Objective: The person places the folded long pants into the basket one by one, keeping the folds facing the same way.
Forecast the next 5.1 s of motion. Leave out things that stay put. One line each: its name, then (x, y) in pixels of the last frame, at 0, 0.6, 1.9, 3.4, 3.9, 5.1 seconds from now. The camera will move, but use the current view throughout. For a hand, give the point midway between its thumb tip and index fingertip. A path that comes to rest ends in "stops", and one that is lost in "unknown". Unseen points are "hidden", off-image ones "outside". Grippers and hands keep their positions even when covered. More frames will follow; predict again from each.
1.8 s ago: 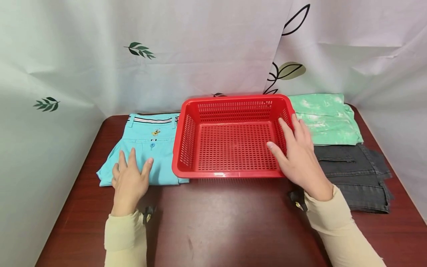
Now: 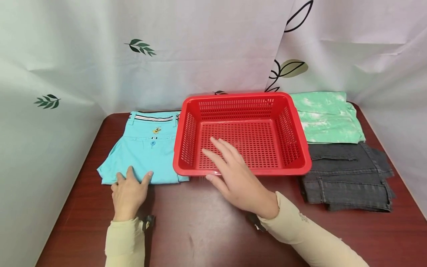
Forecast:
folded light blue pants: (146, 148) (144, 148) (141, 150) (140, 151) (140, 151) (136, 154)
left hand: (133, 172) (131, 173) (125, 178) (117, 188) (121, 188) (109, 184)
right hand: (200, 164) (180, 186) (159, 191) (160, 185) (159, 183) (148, 196)

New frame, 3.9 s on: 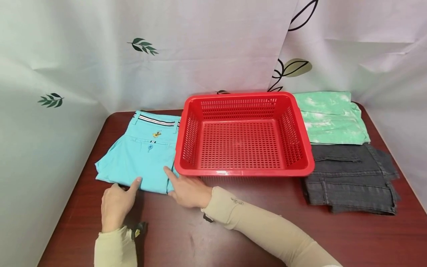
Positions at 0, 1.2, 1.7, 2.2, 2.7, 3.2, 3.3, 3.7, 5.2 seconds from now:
folded light blue pants: (142, 151) (138, 153) (138, 153) (137, 153) (138, 153) (137, 155) stops
left hand: (123, 187) (111, 182) (118, 182) (134, 183) (132, 184) (125, 184) (123, 184) (119, 184) (98, 163)
right hand: (161, 182) (149, 195) (154, 174) (158, 169) (159, 176) (152, 183) (150, 185) (146, 192) (156, 158)

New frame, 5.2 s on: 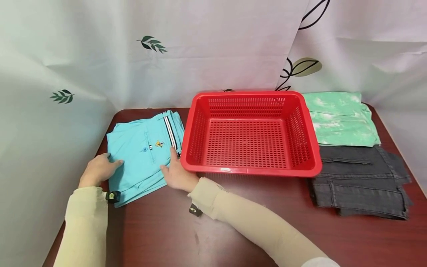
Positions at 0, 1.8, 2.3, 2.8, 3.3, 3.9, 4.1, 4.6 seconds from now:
folded light blue pants: (143, 154) (144, 158) (140, 160) (140, 161) (136, 160) (128, 158) (123, 157) (134, 147)
right hand: (162, 156) (172, 152) (165, 152) (167, 154) (163, 154) (154, 152) (149, 150) (164, 136)

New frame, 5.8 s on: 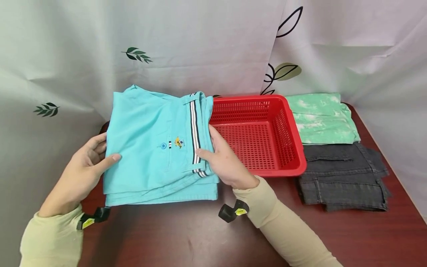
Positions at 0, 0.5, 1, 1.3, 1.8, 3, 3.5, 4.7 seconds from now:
folded light blue pants: (161, 146) (170, 144) (178, 142) (183, 139) (190, 135) (212, 123) (217, 124) (221, 127)
left hand: (109, 145) (121, 145) (129, 143) (132, 141) (141, 139) (165, 125) (170, 124) (179, 126)
right hand: (194, 133) (202, 130) (213, 128) (218, 126) (225, 123) (248, 111) (250, 111) (251, 118)

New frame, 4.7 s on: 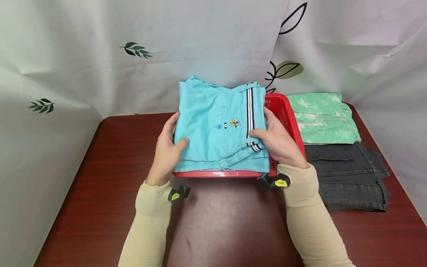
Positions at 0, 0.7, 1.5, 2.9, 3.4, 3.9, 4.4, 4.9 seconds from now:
folded light blue pants: (222, 126) (223, 129) (228, 130) (230, 130) (229, 131) (231, 135) stops
left hand: (179, 124) (184, 128) (191, 133) (191, 134) (202, 122) (206, 131) (207, 135) (206, 135)
right hand: (252, 116) (249, 125) (255, 128) (255, 127) (244, 120) (245, 127) (248, 127) (249, 125)

